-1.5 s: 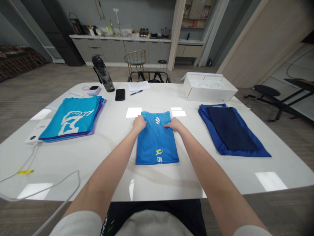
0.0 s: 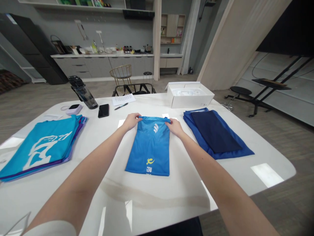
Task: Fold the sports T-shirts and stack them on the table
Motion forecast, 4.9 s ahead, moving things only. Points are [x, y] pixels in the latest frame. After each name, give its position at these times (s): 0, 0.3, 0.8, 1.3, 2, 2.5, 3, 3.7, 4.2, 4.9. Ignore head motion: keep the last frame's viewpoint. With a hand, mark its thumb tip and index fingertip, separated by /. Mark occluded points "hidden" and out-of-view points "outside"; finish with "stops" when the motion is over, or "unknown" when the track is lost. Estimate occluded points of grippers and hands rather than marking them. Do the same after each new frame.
blue T-shirt with yellow and white logos: [151, 146] [164, 143] [237, 151] [222, 145] [212, 136] [216, 133] stops
turquoise T-shirt with white print: [44, 145] [44, 145] [44, 145] [44, 145] [44, 145] [44, 145] [44, 145] [45, 142] [39, 141] [140, 152]
left hand: [142, 119]/[142, 119] [159, 119]/[160, 119] [229, 118]/[221, 116] [207, 118]/[204, 119] [191, 113]/[189, 112] [173, 127]/[175, 127] [97, 141]/[101, 138] [51, 137]/[52, 137] [57, 133]/[60, 134] [140, 142]/[141, 142]
right hand: [166, 123]/[167, 125] [186, 127]/[186, 130] [287, 133]/[281, 133] [236, 119]/[233, 121] [219, 114]/[218, 112] [189, 125]/[187, 125] [118, 149]/[116, 151] [105, 145]/[107, 145] [107, 142]/[109, 142] [147, 144]/[146, 141]

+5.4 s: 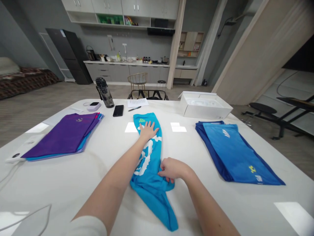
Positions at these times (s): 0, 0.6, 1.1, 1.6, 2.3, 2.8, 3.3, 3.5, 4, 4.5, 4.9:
turquoise T-shirt with white print: [150, 164] [153, 164] [150, 163] [149, 164] [152, 162] [152, 160] [153, 159] [153, 159] [153, 159] [158, 153] [158, 152]
left hand: [158, 128]/[155, 123] [162, 140]/[160, 135] [139, 124]/[138, 126] [148, 133]/[148, 130] [149, 129]/[148, 123] [134, 116]/[133, 119] [129, 123]/[132, 120] [137, 129]/[135, 124] [127, 126]/[123, 122] [126, 127]/[123, 123] [132, 125]/[130, 122]
right hand: [160, 175]/[168, 178] [167, 138]/[167, 138] [165, 134]/[166, 135] [154, 139]/[152, 137] [152, 132]/[152, 126] [159, 134]/[157, 133] [162, 128]/[161, 126] [146, 130]/[144, 130] [139, 129]/[138, 127] [184, 130]/[193, 130] [169, 127]/[172, 123]

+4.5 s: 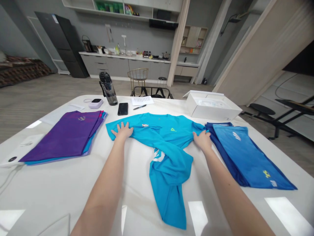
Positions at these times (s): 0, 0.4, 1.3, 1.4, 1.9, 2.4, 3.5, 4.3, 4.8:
turquoise T-shirt with white print: [166, 154] [166, 153] [165, 146] [165, 144] [167, 143] [166, 140] [160, 151] [158, 164] [159, 166]
left hand: [133, 127]/[128, 123] [139, 125]/[136, 122] [139, 118]/[136, 115] [139, 117]/[136, 115] [158, 131]/[156, 125] [158, 130]/[156, 124] [140, 188]/[146, 189] [137, 225]/[134, 220] [138, 204]/[139, 181]
right hand: [195, 132]/[203, 131] [178, 128]/[181, 123] [170, 120]/[173, 117] [170, 120]/[173, 116] [171, 119]/[174, 115] [166, 132]/[169, 132] [173, 185]/[171, 169] [204, 208]/[205, 209] [194, 208]/[190, 185]

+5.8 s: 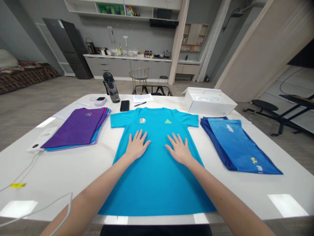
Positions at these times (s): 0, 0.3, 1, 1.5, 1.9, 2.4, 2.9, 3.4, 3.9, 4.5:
turquoise T-shirt with white print: [157, 154] [157, 155] [155, 149] [157, 148] [161, 148] [161, 148] [160, 146] [161, 145] [165, 141] [152, 144]
left hand: [150, 141]/[147, 132] [155, 126]/[151, 121] [143, 114]/[143, 112] [149, 111]/[143, 108] unknown
right hand: [166, 145]/[168, 135] [158, 127]/[161, 122] [165, 113]/[167, 111] [163, 110]/[166, 108] [179, 117]/[181, 113] [179, 117]/[181, 114] [195, 116]/[196, 117] [194, 119]/[195, 119] [188, 108]/[190, 111] [164, 108]/[161, 107]

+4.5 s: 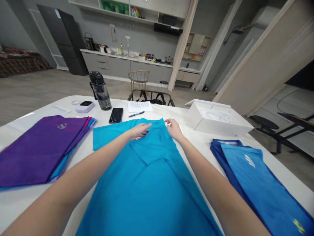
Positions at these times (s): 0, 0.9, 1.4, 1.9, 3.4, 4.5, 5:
turquoise T-shirt with white print: [147, 176] [142, 177] [141, 183] [143, 195] [144, 204] [136, 218] [138, 212]
left hand: [152, 125]/[150, 127] [138, 126]/[137, 123] [147, 140]/[145, 132] [147, 140]/[145, 132] [179, 210]/[183, 205] outside outside
right hand: [167, 125]/[163, 122] [162, 120]/[162, 117] [151, 141]/[152, 134] [157, 175]/[159, 159] outside outside outside

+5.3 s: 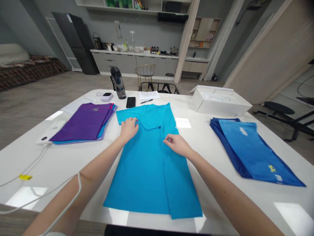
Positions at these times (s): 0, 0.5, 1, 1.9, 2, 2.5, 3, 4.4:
turquoise T-shirt with white print: [150, 155] [149, 147] [146, 139] [158, 145] [157, 144] [159, 144] [159, 150] [159, 157]
left hand: [137, 125]/[137, 123] [120, 112]/[119, 112] [127, 104]/[125, 105] [152, 107]/[152, 107] [151, 106]/[151, 106] [155, 109]/[157, 108] [158, 117]/[160, 114] [150, 141]/[147, 137]
right hand: [164, 141]/[165, 143] [142, 110]/[142, 108] [140, 106]/[140, 105] [169, 114]/[170, 114] [170, 112]/[171, 112] [171, 110]/[172, 107] [162, 118]/[164, 114] [162, 140]/[163, 138]

